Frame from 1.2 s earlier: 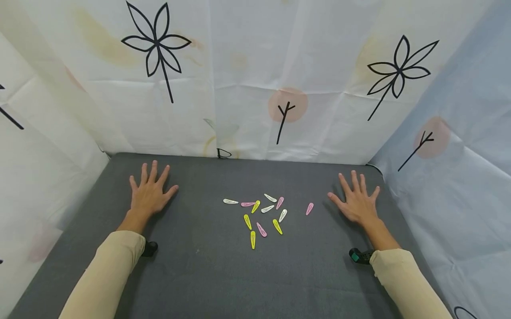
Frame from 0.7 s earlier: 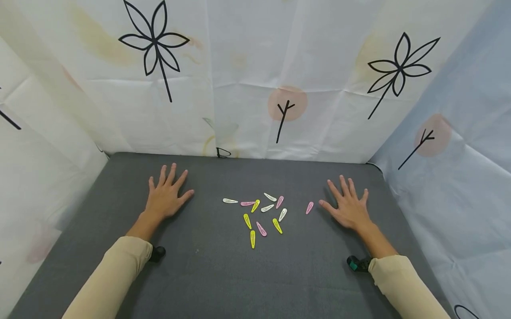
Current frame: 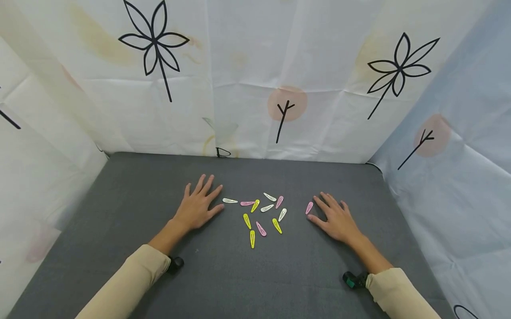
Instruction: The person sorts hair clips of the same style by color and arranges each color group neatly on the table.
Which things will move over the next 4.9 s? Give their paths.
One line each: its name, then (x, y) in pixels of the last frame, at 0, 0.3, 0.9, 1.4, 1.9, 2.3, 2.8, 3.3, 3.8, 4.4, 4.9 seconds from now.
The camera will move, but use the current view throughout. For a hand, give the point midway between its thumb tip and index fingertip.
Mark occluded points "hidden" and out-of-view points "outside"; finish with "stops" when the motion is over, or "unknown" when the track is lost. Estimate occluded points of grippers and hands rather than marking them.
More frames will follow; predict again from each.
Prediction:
pink hair clip: (248, 203) (248, 203) (248, 204) (247, 205) (245, 206) (245, 205) (244, 205) (219, 202) (197, 207) (191, 207) (191, 207)
left hand: (221, 197) (234, 203) (243, 213) (243, 210) (245, 208) (244, 206) (244, 206) (218, 204) (195, 208) (188, 209) (196, 208)

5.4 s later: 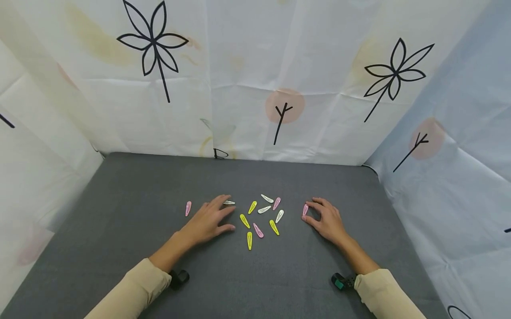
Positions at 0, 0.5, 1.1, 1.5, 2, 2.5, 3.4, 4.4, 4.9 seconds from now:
pink hair clip: (259, 230) (259, 230) (260, 232) (261, 231) (260, 231) (262, 233) (229, 218) (200, 208) (198, 208)
left hand: (233, 219) (256, 229) (255, 235) (256, 243) (259, 234) (262, 236) (229, 221) (199, 210) (196, 210)

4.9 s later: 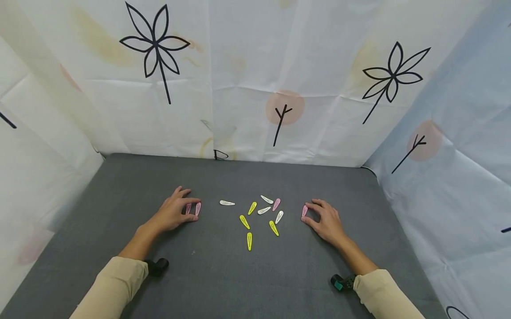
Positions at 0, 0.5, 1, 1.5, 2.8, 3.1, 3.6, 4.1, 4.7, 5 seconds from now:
pink hair clip: (276, 204) (276, 204) (276, 204) (276, 204) (277, 205) (275, 205) (269, 203) (239, 206) (211, 208) (205, 209)
left hand: (196, 211) (196, 211) (199, 208) (241, 203) (277, 206) (276, 206) (269, 207) (238, 209) (210, 210) (204, 212)

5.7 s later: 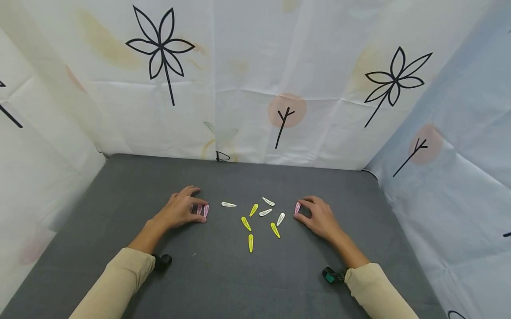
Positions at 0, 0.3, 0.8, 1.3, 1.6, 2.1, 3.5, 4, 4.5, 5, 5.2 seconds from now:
pink hair clip: (297, 208) (279, 202) (243, 203) (217, 211) stops
right hand: (295, 210) (277, 204) (240, 205) (213, 212) (210, 211) (209, 211) (272, 215) (278, 220) (279, 219) unknown

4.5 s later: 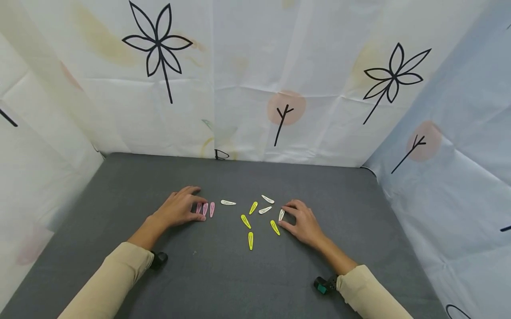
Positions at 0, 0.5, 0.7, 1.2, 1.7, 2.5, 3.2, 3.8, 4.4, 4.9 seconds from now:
white hair clip: (228, 202) (228, 202) (228, 202) (228, 203) (228, 203) (229, 203) (207, 219) (185, 229) stops
left hand: (204, 212) (205, 211) (208, 210) (224, 215) (226, 209) (228, 206) (206, 221) (182, 232) stops

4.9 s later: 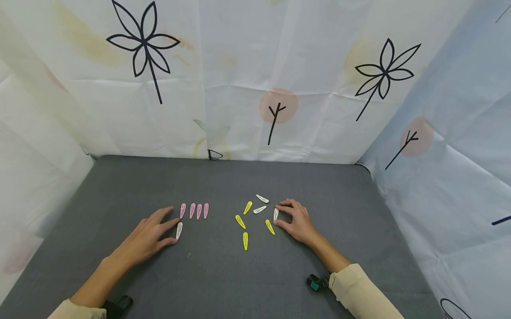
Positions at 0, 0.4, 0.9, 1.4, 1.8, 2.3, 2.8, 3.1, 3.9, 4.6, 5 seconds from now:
white hair clip: (259, 210) (259, 210) (259, 210) (260, 210) (259, 208) (259, 209) (259, 208) (253, 206) (210, 207) (191, 229) (188, 231)
left hand: (176, 231) (202, 221) (248, 227) (256, 224) (255, 216) (258, 211) (260, 210) (253, 208) (209, 211) (189, 233) (186, 235)

